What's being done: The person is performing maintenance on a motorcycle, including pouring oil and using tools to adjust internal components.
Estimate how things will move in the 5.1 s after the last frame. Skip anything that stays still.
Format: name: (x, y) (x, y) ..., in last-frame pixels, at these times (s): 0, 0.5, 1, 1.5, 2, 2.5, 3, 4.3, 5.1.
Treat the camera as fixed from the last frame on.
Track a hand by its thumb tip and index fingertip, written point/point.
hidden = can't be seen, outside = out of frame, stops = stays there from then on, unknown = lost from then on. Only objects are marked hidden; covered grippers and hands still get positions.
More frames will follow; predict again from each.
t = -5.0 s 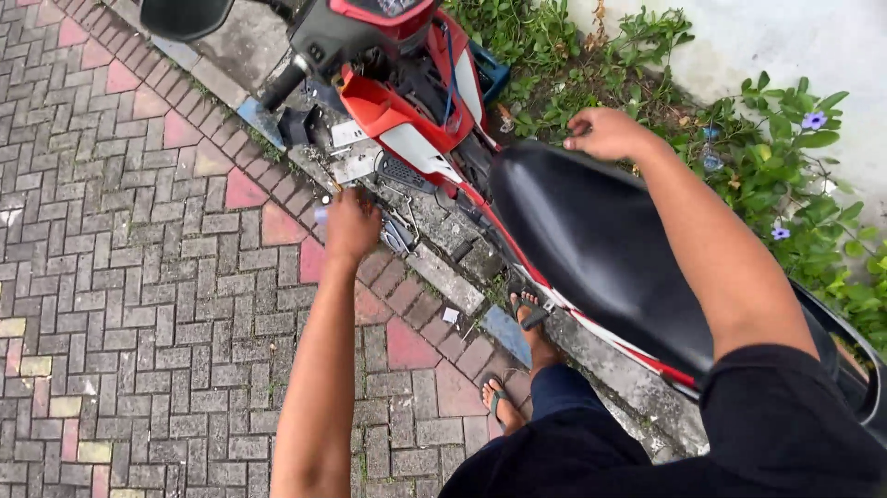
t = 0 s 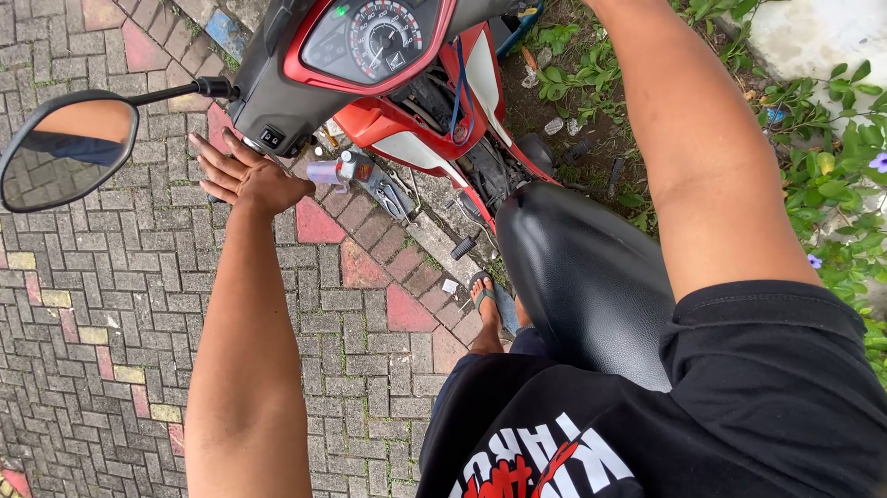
left hand: (308, 190)/(221, 135) (311, 188)/(223, 134) (320, 190)/(223, 136) (318, 190)/(226, 142) (417, 389)/(403, 378) outside/(428, 490) (334, 488)/(331, 482) (277, 155)/(245, 127) (262, 164)/(257, 134)

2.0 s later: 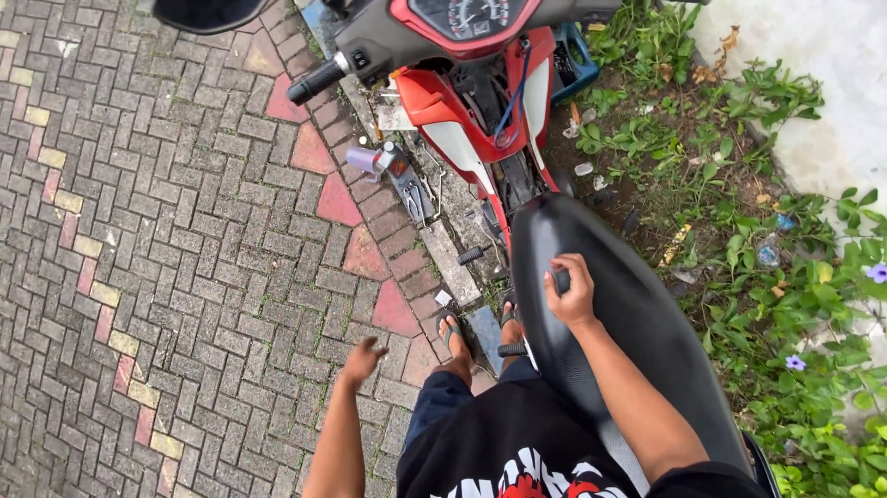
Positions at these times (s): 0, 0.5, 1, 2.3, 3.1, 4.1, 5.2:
left hand: (387, 346)/(376, 337) (357, 482)/(360, 470) (268, 442)/(267, 437) (345, 71)/(328, 41) (327, 80)/(334, 52) (316, 77)/(322, 45) (314, 69)/(322, 40)
right hand: (549, 271)/(552, 264) (459, 315)/(460, 303) (368, 319)/(368, 315) (385, 147)/(398, 136) (378, 143)/(390, 131) (354, 106)/(382, 89) (349, 86)/(377, 83)

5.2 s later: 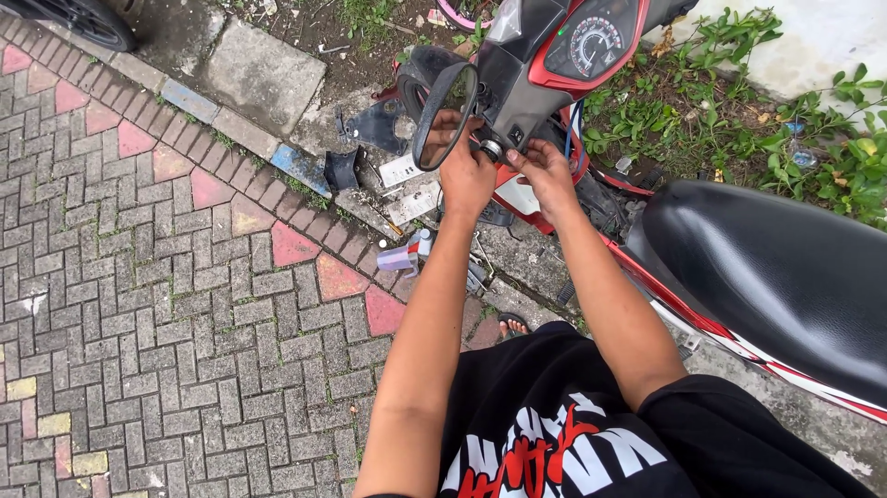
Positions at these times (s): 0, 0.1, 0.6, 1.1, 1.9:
left hand: (472, 151)/(477, 119) (470, 143)/(468, 115) (476, 139)/(462, 114) (472, 139)/(462, 124) (481, 134)/(455, 117)
right hand: (509, 151)/(522, 140) (512, 156)/(528, 142) (556, 172)/(572, 160) (558, 181)/(570, 169) (548, 182)/(557, 168)

